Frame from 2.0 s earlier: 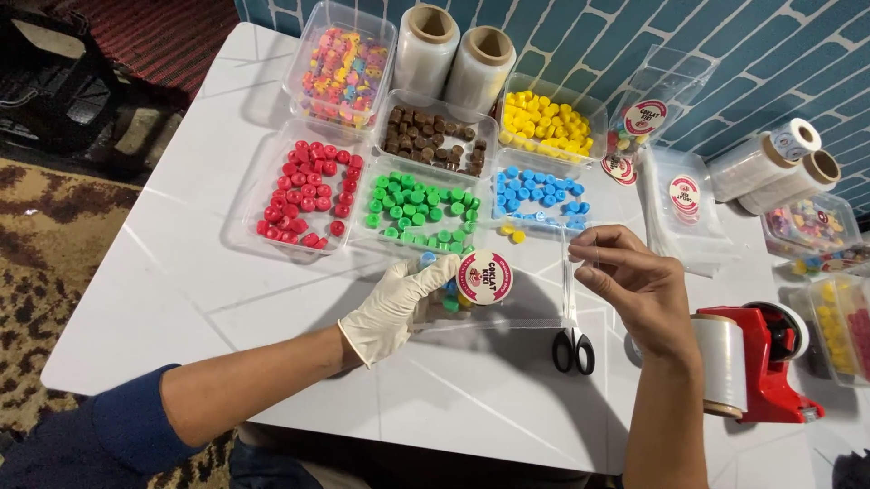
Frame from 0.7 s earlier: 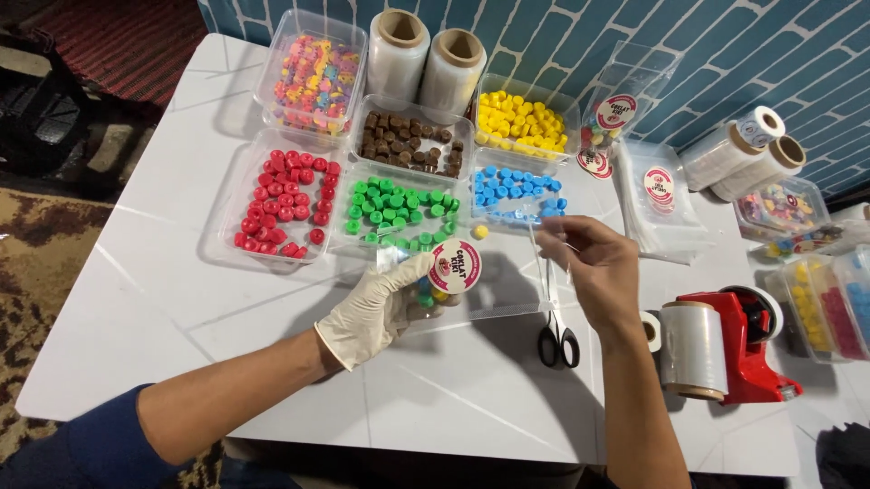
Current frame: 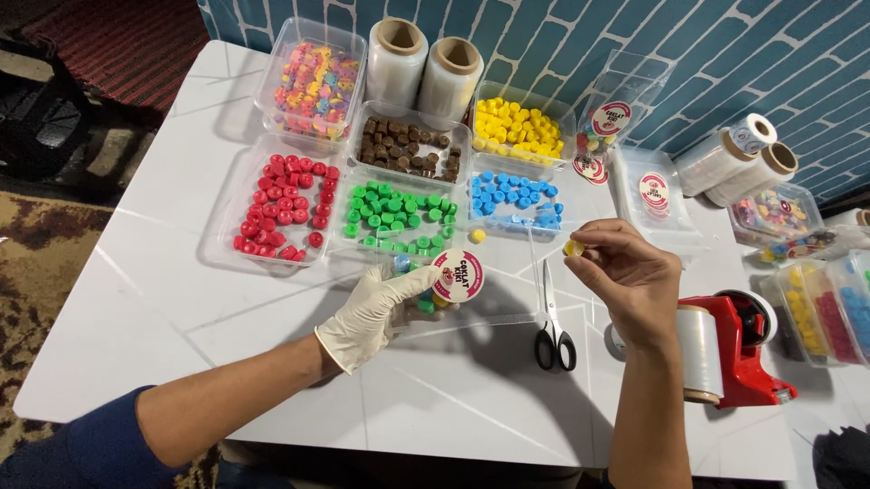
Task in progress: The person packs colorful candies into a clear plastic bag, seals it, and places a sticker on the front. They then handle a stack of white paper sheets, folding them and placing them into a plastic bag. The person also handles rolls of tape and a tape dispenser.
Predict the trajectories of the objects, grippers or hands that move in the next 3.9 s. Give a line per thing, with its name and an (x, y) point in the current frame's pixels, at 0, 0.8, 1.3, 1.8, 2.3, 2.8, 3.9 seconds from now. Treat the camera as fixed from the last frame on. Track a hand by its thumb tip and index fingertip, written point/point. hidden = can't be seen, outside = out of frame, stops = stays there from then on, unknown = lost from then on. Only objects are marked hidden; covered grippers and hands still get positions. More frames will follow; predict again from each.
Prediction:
yellow candy: (572, 249) (553, 255) (527, 272) (530, 286) (454, 254) (459, 259) hidden
left hand: (438, 275)/(438, 268) (437, 276)/(436, 270) (439, 270)/(440, 266) (442, 270)/(440, 271) (448, 274)/(447, 273) (461, 316)/(453, 291) (447, 308)/(460, 288)
right hand: (567, 260)/(577, 234) (547, 272)/(566, 234) (534, 286)/(552, 228) (537, 300)/(558, 299) (543, 317)/(538, 275) (540, 295)/(521, 257) (537, 262)/(519, 246)

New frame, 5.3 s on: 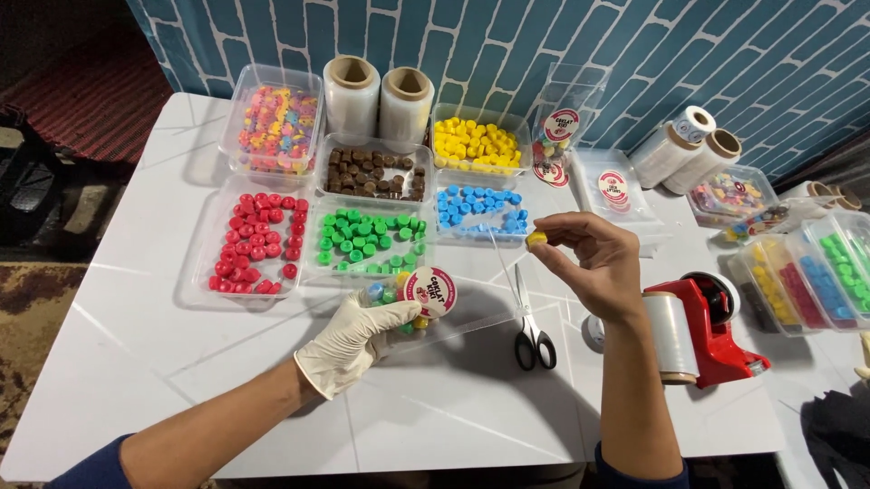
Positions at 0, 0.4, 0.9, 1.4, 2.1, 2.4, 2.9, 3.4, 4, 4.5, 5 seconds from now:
clear candy bag with round sticker: (442, 292) (442, 291) (438, 290) (437, 296) (436, 297) (435, 295) (433, 310) (431, 295) (512, 257) (519, 261) (503, 267)
yellow candy: (536, 239) (529, 249) (528, 250) (500, 278) (441, 264) (438, 258) (431, 280) hidden hidden hidden hidden
left hand: (428, 306)/(419, 287) (429, 304)/(416, 286) (425, 304)/(408, 285) (421, 310)/(404, 293) (423, 313)/(410, 296) (426, 304)/(411, 286) (429, 319)/(415, 299) (420, 297)/(404, 293) (429, 310)/(417, 263) (423, 311)/(410, 262) (420, 303)/(416, 264)
right hand: (533, 249)/(539, 221) (528, 260)/(529, 240) (518, 267)/(524, 240) (502, 295)/(493, 265) (497, 306)/(487, 271) (501, 290)/(485, 256) (474, 294)/(427, 266) (511, 239)/(470, 239) (535, 241)/(528, 239) (539, 245)/(534, 246) (522, 268)/(518, 260)

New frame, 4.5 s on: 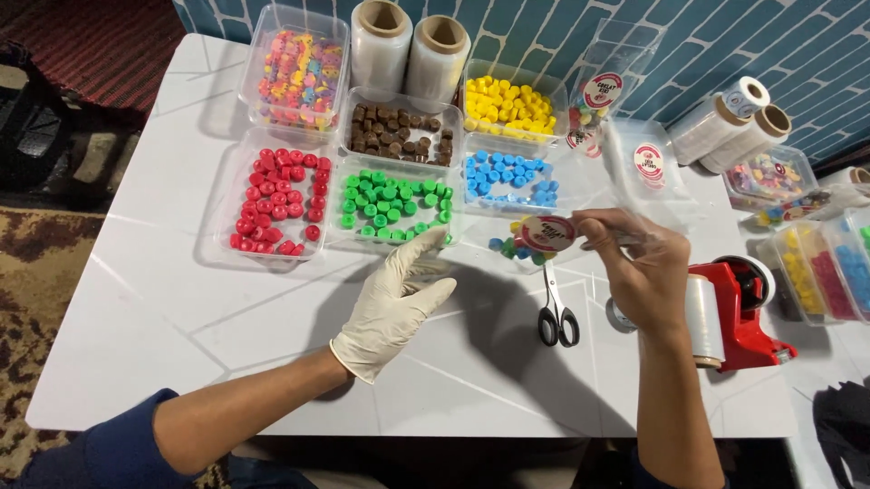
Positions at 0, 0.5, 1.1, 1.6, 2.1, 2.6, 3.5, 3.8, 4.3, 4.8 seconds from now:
clear candy bag with round sticker: (557, 234) (538, 239) (549, 248) (476, 265) (484, 280) (507, 276) (487, 297) (489, 303) (487, 300) (481, 300)
left hand: (453, 281)/(439, 229) (450, 272)/(446, 231) (455, 279)/(450, 238) (486, 320)/(474, 286) (481, 323)/(477, 293) (464, 301)/(464, 260) (457, 291)/(457, 274) (462, 307)/(469, 295) (456, 301)/(459, 292) (447, 294)/(455, 288)
right hand: (582, 218)/(575, 219) (558, 241)/(554, 233) (575, 244)/(565, 240) (479, 321)/(486, 262) (485, 312)/(492, 281) (505, 297)/(513, 276) (490, 314)/(494, 303) (486, 314)/(489, 309) (488, 312)/(491, 302) (480, 323)/(487, 306)

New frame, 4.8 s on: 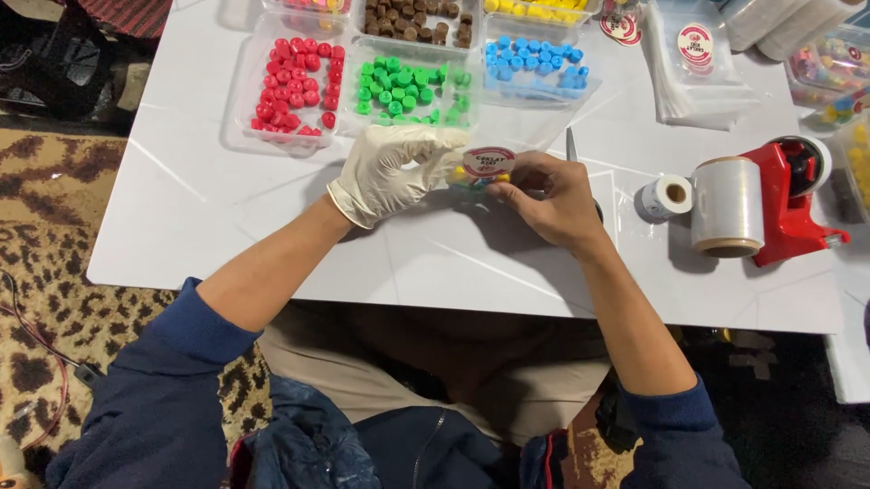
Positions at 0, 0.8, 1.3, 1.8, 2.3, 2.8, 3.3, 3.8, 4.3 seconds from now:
clear candy bag with round sticker: (489, 160) (486, 154) (487, 152) (477, 148) (470, 143) (478, 147) (489, 151) (484, 166) (479, 168)
left hand: (453, 152)/(461, 142) (479, 171)/(476, 143) (479, 159)/(478, 132) (496, 161)/(492, 127) (497, 141)/(484, 113) (513, 121)/(504, 88) (518, 133)/(514, 96) (520, 112)/(515, 88) (520, 113)/(516, 90)
right hand: (489, 188)/(497, 172) (485, 195)/(494, 166) (487, 187)/(494, 154) (496, 165)/(502, 148) (492, 156)/(497, 145) (500, 133)/(508, 127) (515, 119)/(519, 115) (529, 114)/(534, 110) (529, 107)/(533, 108)

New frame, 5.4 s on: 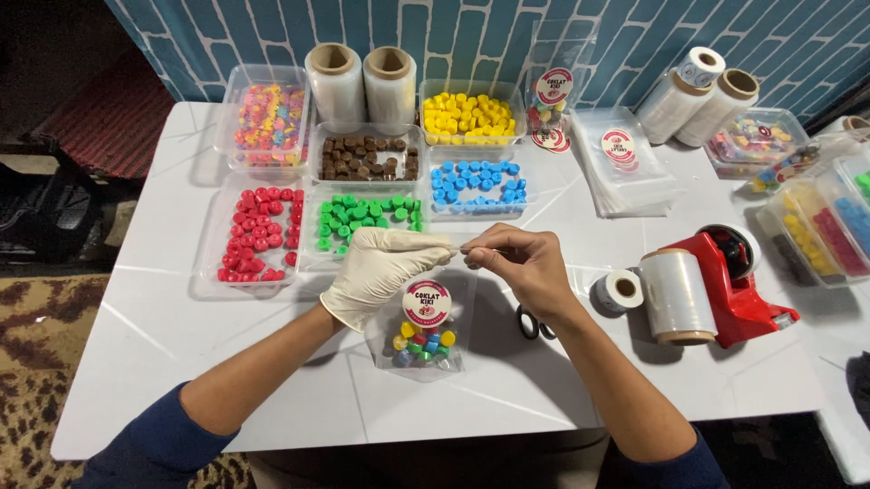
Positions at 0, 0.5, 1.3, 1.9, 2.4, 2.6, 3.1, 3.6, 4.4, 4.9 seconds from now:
clear candy bag with round sticker: (426, 310) (426, 313) (426, 319) (426, 320) (434, 321) (445, 323) (438, 325) (452, 324) stops
left hand: (456, 260)/(451, 237) (456, 258)/(447, 238) (455, 265)/(449, 249) (457, 263)/(452, 249) (451, 266)/(450, 254) (452, 262)/(455, 252) (459, 266)/(450, 251) (457, 248)/(467, 253) (449, 249)/(449, 255) (453, 253)/(454, 250)

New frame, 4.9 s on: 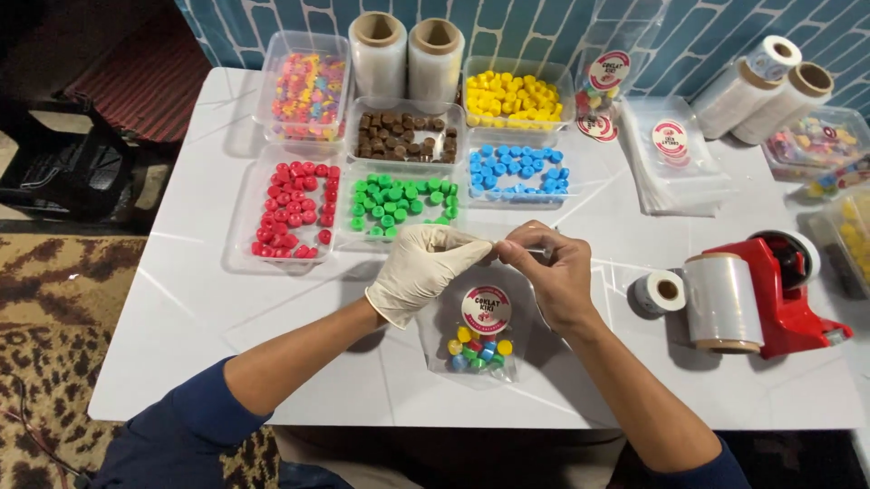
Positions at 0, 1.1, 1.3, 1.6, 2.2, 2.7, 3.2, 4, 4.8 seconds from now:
clear candy bag with round sticker: (484, 316) (501, 196) (500, 192) (498, 188) (506, 178) (507, 180) (521, 179) (515, 230) (491, 246)
left hand: (493, 246)/(494, 243) (511, 277)/(498, 215) (508, 271)/(494, 211) (516, 269)/(496, 204) (524, 252)/(503, 196) (520, 247)/(503, 204) (510, 263)/(501, 214) (475, 264)/(461, 206) (476, 265)/(472, 232)
right hand: (495, 245)/(500, 248) (515, 265)/(522, 243) (514, 268)/(526, 230) (520, 250)/(521, 225) (516, 253)/(525, 224) (517, 251)/(523, 223) (530, 247)/(537, 219) (528, 254)/(533, 231) (632, 168)/(695, 131)

